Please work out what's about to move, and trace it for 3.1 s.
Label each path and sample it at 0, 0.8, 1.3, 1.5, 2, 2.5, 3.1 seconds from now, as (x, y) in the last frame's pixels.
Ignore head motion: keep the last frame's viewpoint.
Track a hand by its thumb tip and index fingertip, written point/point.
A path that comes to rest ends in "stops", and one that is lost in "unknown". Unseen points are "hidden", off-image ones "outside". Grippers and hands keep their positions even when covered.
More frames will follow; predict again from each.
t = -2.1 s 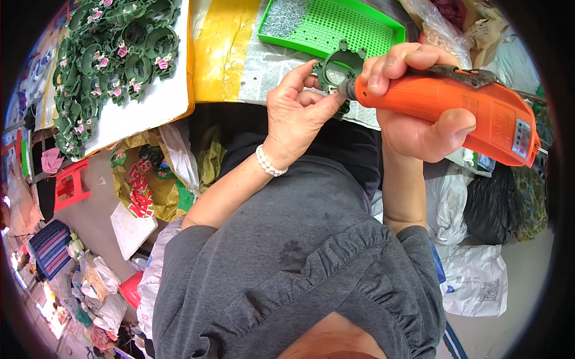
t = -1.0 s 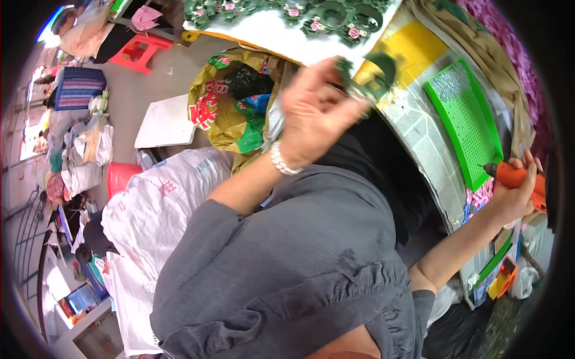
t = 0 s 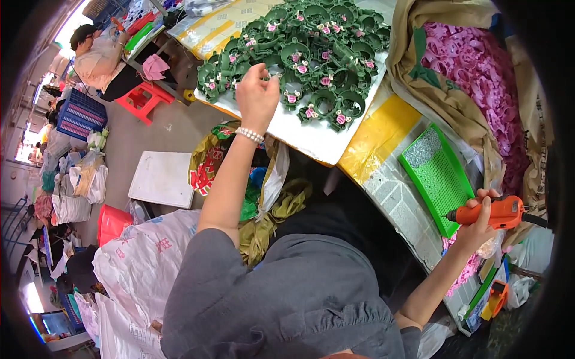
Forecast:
orange electric screwdriver: (490, 213) (487, 209) (487, 210) (491, 208) (493, 197) (486, 197) (485, 196)
dark green plastic ring part: (294, 57) (297, 56) (290, 56) (321, 75) (406, 174) (414, 191) (414, 194)
left hand: (277, 78)/(264, 67) (305, 66)/(280, 54) (299, 68)/(277, 52) (328, 93)/(309, 73) (404, 185)/(407, 171) (414, 205)/(413, 192) (411, 210)/(413, 193)
right hand: (487, 198)/(492, 191) (483, 196)/(488, 188) (483, 195)/(488, 187) (486, 194)/(492, 186) (488, 186)/(484, 176) (489, 191)/(476, 178) (488, 189)/(476, 177)

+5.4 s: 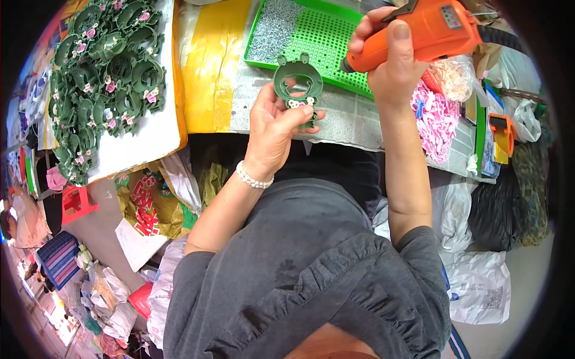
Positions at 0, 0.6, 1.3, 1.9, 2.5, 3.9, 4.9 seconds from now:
orange electric screwdriver: (416, 38) (414, 40) (434, 91) (401, 81) (399, 85) (425, 41) (410, 32)
dark green plastic ring part: (298, 88) (305, 89) (313, 89) (310, 87) (303, 88) hidden hidden
left hand: (311, 106)/(297, 83) (315, 108)/(304, 84) (319, 108)/(312, 83) (319, 110)/(314, 87) (316, 106)/(305, 86) (66, 177)/(67, 175) (69, 173)/(74, 174)
right hand: (399, 19)/(383, 11) (400, 29)/(376, 19) (493, 137)/(402, 39) (437, 100)/(354, 45) (425, 114)/(349, 38) (420, 27)/(397, 12) (403, 14)/(384, 4)

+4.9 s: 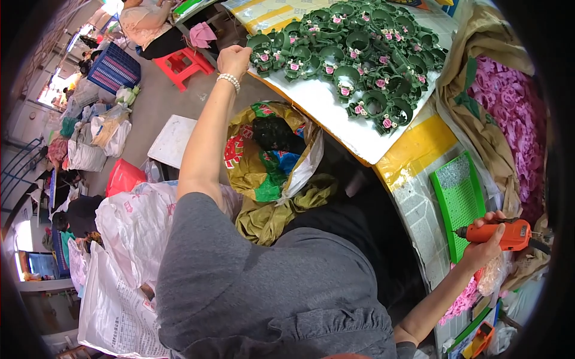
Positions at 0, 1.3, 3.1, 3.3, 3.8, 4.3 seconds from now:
orange electric screwdriver: (497, 234) (504, 219) (507, 249) (507, 250) (504, 252) (503, 257)
dark green plastic ring part: (259, 50) (448, 157) (477, 233) (476, 235) (472, 238) (470, 232)
left hand: (249, 51)/(249, 57) (443, 138)/(433, 136) (478, 214)/(479, 218) (478, 219)/(480, 219) (475, 225)/(477, 223) (468, 211)/(473, 216)
right hand: (502, 224)/(499, 212) (493, 200)/(497, 198) (490, 232)/(499, 232) (490, 232)/(498, 233) stops

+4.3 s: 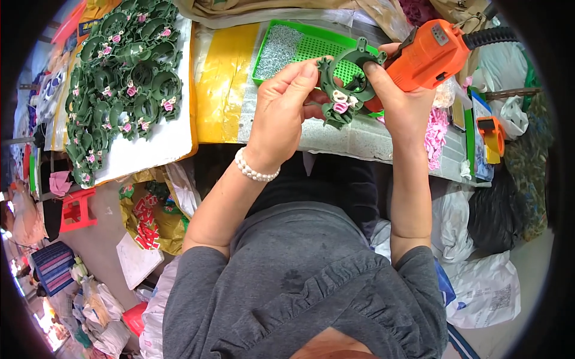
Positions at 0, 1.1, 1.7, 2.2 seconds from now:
orange electric screwdriver: (420, 61) (392, 42) (381, 40) (397, 41)
dark green plastic ring part: (350, 81) (281, 86) (291, 100) (296, 102)
left hand: (311, 70)/(329, 66) (295, 104)/(282, 87) (301, 117)/(290, 99) (307, 119)/(292, 99)
right hand: (369, 64)/(383, 51) (376, 25)/(369, 26) (385, 44)/(368, 31) (401, 29)/(372, 21)

